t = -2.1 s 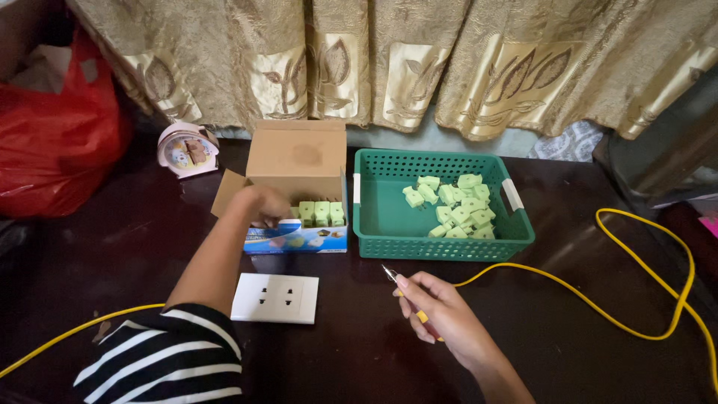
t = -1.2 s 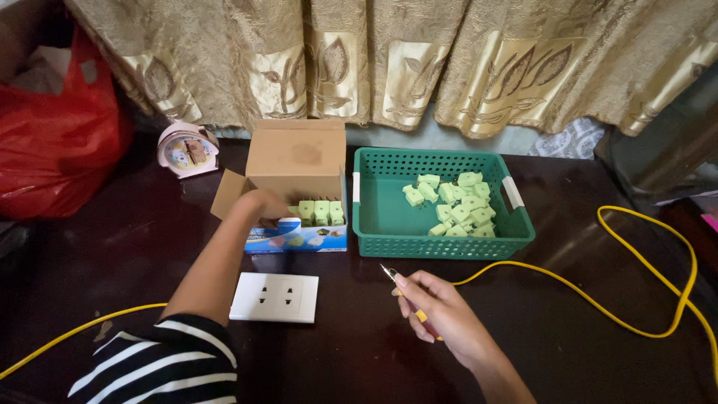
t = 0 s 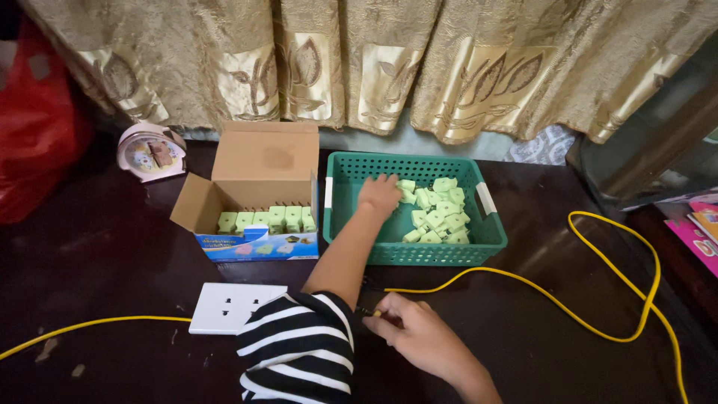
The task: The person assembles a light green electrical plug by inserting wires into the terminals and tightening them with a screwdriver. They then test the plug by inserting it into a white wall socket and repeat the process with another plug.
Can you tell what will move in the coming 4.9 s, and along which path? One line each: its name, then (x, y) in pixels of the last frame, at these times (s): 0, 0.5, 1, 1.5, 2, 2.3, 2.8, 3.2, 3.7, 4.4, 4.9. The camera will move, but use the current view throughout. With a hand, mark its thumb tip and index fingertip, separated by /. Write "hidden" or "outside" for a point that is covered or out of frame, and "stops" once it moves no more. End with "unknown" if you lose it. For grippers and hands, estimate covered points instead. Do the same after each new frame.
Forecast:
red and yellow screwdriver: (385, 316) (388, 312) (400, 283) (398, 278) (369, 294) (365, 296) (363, 297) (362, 298) (357, 299) stops
light green plug body: (386, 200) (386, 199) (337, 319) (343, 320) stops
left hand: (383, 207)/(395, 197) (383, 212)/(382, 192) (366, 309)/(356, 288) (351, 328)/(345, 307) stops
right hand: (365, 321)/(377, 329) (381, 323)/(379, 313) (395, 296)/(392, 277) (407, 269)/(412, 263) (370, 284)/(367, 275) (364, 287)/(364, 277) (362, 290)/(359, 277) (361, 291)/(359, 275) (357, 294)/(355, 261) (360, 287)/(362, 287) (362, 289)/(350, 280)

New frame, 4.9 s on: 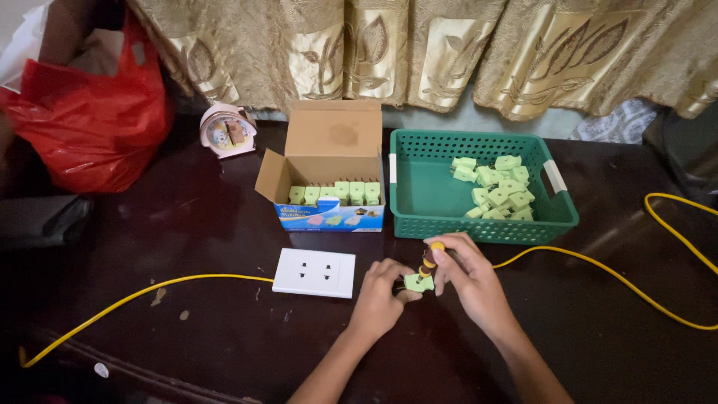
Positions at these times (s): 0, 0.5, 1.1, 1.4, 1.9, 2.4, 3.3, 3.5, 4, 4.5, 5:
right hand: (439, 254)/(426, 246) (446, 248)/(432, 225) (437, 250)/(436, 250) (445, 247)/(429, 238) (445, 244)/(433, 227) (442, 248)/(439, 245) (443, 242)/(443, 236) (445, 243)/(450, 242) (451, 244)/(434, 236) (453, 240)/(438, 227) (449, 245)/(456, 249)

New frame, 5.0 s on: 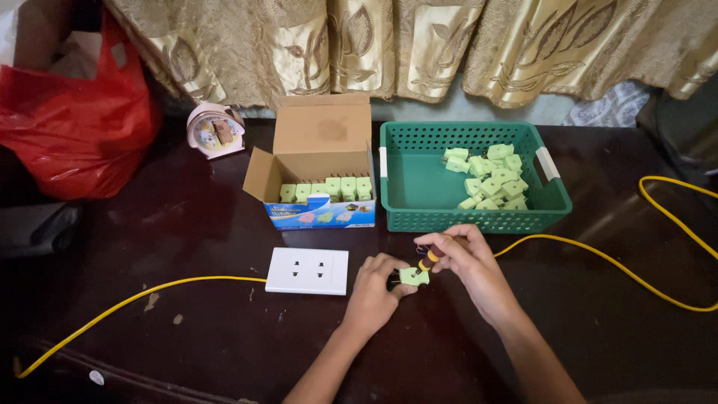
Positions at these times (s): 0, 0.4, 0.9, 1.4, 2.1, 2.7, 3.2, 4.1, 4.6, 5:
red and yellow screwdriver: (431, 257) (427, 252) (429, 254) (429, 255) (428, 256) (441, 242) (439, 247) stops
left hand: (414, 288)/(408, 267) (414, 288)/(408, 266) (415, 289)/(408, 267) (414, 290)/(408, 267) (413, 289)/(408, 266) (412, 277)/(406, 260) (412, 299)/(407, 276) (421, 298)/(410, 298) (410, 291)/(405, 279) (426, 289)/(409, 268)
right hand: (440, 238)/(447, 241) (441, 236)/(427, 229) (440, 233)/(426, 220) (432, 241)/(441, 241) (421, 246)/(431, 244) (448, 231)/(454, 220) (444, 232)/(454, 233) stops

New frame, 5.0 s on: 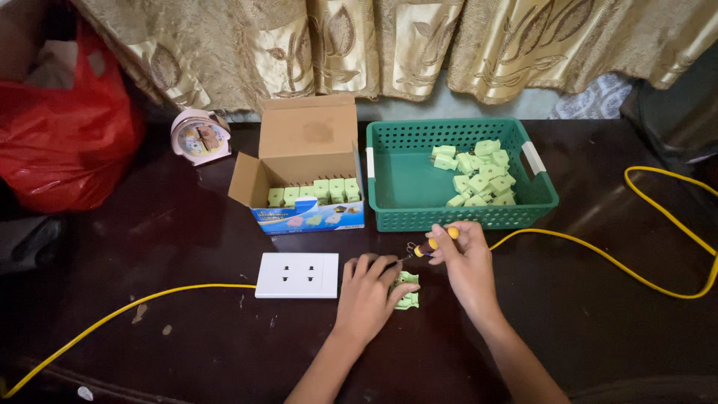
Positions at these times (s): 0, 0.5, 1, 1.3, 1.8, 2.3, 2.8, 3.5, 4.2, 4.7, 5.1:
red and yellow screwdriver: (430, 246) (433, 243) (437, 232) (437, 232) (426, 259) (423, 259) (426, 258) (428, 258) stops
brass plug prong with terminal: hidden hidden (392, 275) (392, 275) (385, 242) (386, 239) (388, 243) (388, 245) stops
left hand: (418, 287)/(401, 267) (420, 286)/(400, 267) (386, 274)/(384, 276) (385, 273)/(386, 277) (380, 249)/(379, 243) (384, 249)/(382, 237) (387, 253)/(383, 243) (386, 254)/(387, 247) (390, 255)/(390, 247) stops
right hand: (438, 229)/(446, 231) (441, 227)/(447, 230) (461, 224)/(450, 222) (443, 245)/(438, 224) (417, 260)/(410, 261) (413, 262)/(408, 260) (416, 261)/(410, 257) (416, 266)/(415, 255) (420, 259)/(420, 250) (420, 268)/(427, 254) (416, 264)/(420, 249)

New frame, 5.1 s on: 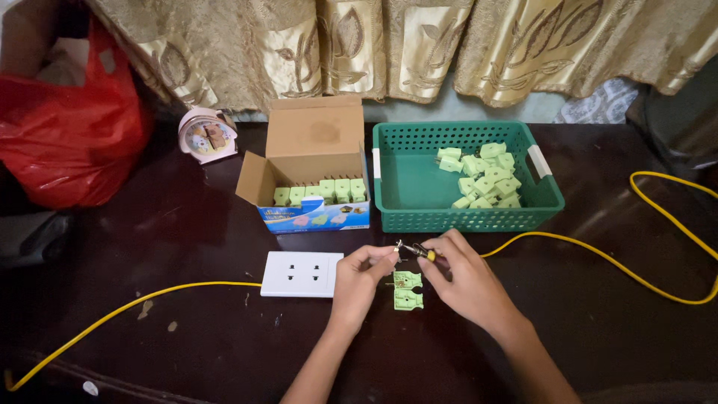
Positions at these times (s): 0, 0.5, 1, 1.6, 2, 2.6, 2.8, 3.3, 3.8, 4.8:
right hand: (419, 266)/(423, 251) (429, 267)/(429, 261) (428, 275)/(436, 262) (427, 261)/(428, 265) (426, 264)/(434, 265) (423, 272)/(440, 267) (423, 273)/(439, 263) (429, 265)/(424, 260) (432, 268)/(432, 261) (431, 268)/(430, 256)

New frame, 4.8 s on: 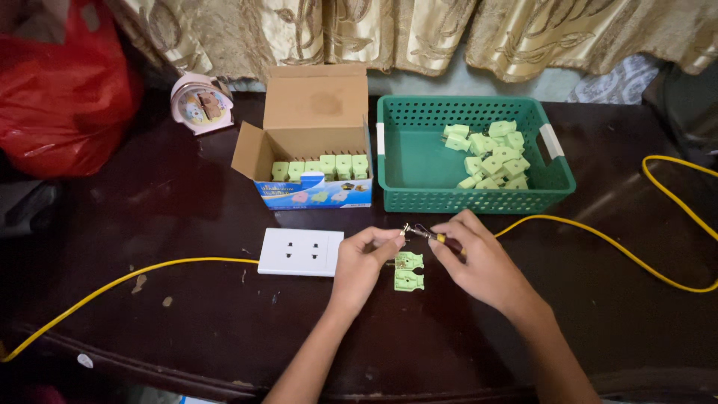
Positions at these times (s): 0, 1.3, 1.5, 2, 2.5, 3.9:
left hand: (404, 241)/(403, 233) (403, 244)/(404, 234) (404, 243)/(405, 234) (405, 244)/(405, 234) (400, 243)/(401, 234) (388, 261)/(387, 262)
right hand: (434, 247)/(433, 234) (432, 251)/(434, 231) (433, 250)/(432, 230) (429, 256)/(437, 244) (428, 260)/(440, 242) (430, 250)/(438, 243)

